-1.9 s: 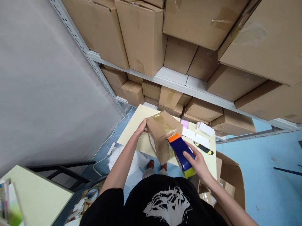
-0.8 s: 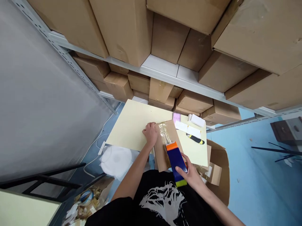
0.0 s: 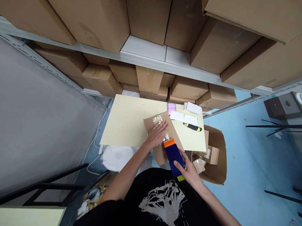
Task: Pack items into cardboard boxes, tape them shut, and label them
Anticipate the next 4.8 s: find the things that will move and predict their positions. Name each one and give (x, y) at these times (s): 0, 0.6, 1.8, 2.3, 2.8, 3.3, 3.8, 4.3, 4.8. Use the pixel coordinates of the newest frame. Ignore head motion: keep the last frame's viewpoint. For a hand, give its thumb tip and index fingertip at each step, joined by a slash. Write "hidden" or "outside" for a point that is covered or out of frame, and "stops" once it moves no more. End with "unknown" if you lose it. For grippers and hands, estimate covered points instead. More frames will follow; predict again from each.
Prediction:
small taped cardboard box: (163, 137) (162, 137) (161, 138) (164, 140) (166, 141) (166, 142) (169, 141) stops
blue and orange tape dispenser: (175, 159) (187, 172) (191, 161) (196, 166) (194, 157) (250, 187) (190, 140) (187, 134) (188, 135)
left hand: (166, 133)/(170, 125) (167, 133)/(170, 124) (178, 143)/(175, 145) (179, 146)/(175, 147) (178, 147)/(176, 148) (180, 143)/(179, 145) (180, 146)/(180, 148) (181, 148)/(180, 149) (181, 147)/(180, 147)
right hand: (175, 161)/(178, 149) (187, 170)/(185, 156) (185, 155)/(183, 149) (189, 159)/(186, 153) (181, 152)/(186, 154) (229, 159)/(231, 160) (191, 143)/(194, 138) (190, 139)/(186, 138) (184, 155)/(182, 154)

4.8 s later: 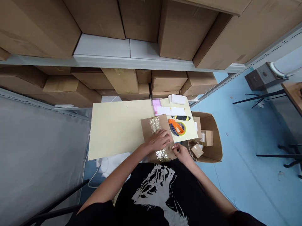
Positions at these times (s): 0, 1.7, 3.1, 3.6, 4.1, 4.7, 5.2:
small taped cardboard box: (158, 138) (159, 141) (141, 136) (139, 133) (134, 129) stops
left hand: (169, 143)/(169, 143) (144, 133)/(144, 128) (112, 141)/(121, 133) (126, 141)/(125, 133) (123, 137)/(120, 131) (138, 126)/(135, 118) (169, 106)/(171, 106)

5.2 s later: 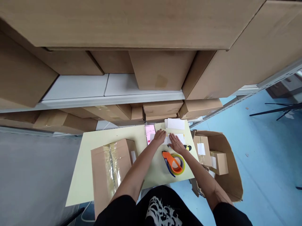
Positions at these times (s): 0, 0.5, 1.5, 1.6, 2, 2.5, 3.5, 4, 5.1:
white shipping label: (158, 139) (159, 139) (160, 140) (159, 140) (153, 153) (133, 175) (115, 191) (114, 193) (104, 202)
left hand: (164, 136)/(167, 135) (166, 135)/(167, 137) (166, 135)/(166, 137) (166, 134)/(166, 136) (145, 147)/(146, 149) unknown
right hand: (169, 144)/(168, 136) (169, 143)/(168, 135) (169, 143)/(168, 136) (168, 143)/(169, 136) (168, 137)/(166, 136) (128, 177)/(135, 179) (111, 193)/(119, 192) (108, 196)/(119, 194) (105, 206)/(99, 192)

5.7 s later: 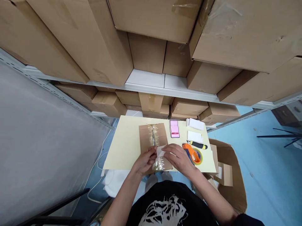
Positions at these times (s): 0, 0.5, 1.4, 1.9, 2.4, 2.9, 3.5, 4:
white shipping label: (161, 152) (158, 151) (172, 142) (158, 138) (154, 148) (149, 149) (152, 146) (151, 145)
label backing paper: hidden (139, 144) (135, 200) (129, 133) (130, 134) stops
left hand: (158, 147)/(154, 152) (126, 139)/(128, 142) (135, 196)/(139, 189) (129, 131)/(131, 133) (137, 130)/(142, 131) (149, 152)/(149, 153) (149, 147)/(149, 150) (147, 147)/(147, 150)
right hand: (167, 157)/(162, 157) (175, 152)/(174, 153) (188, 139)/(188, 140) (169, 132)/(169, 134) (162, 135)/(161, 138) (153, 138)/(151, 140) (160, 143)/(161, 147) (159, 143)/(160, 147)

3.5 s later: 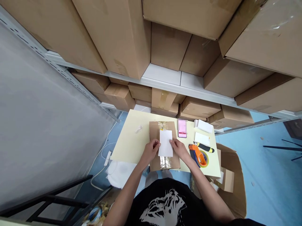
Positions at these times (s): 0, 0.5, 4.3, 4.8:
white shipping label: (166, 143) (164, 142) (260, 200) hidden
left hand: (160, 143)/(159, 146) (157, 143)/(157, 146) (189, 196)/(189, 196) outside

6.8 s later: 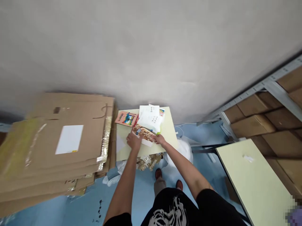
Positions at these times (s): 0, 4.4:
left hand: (142, 135)/(133, 132) outside
right hand: (153, 135)/(154, 138) outside

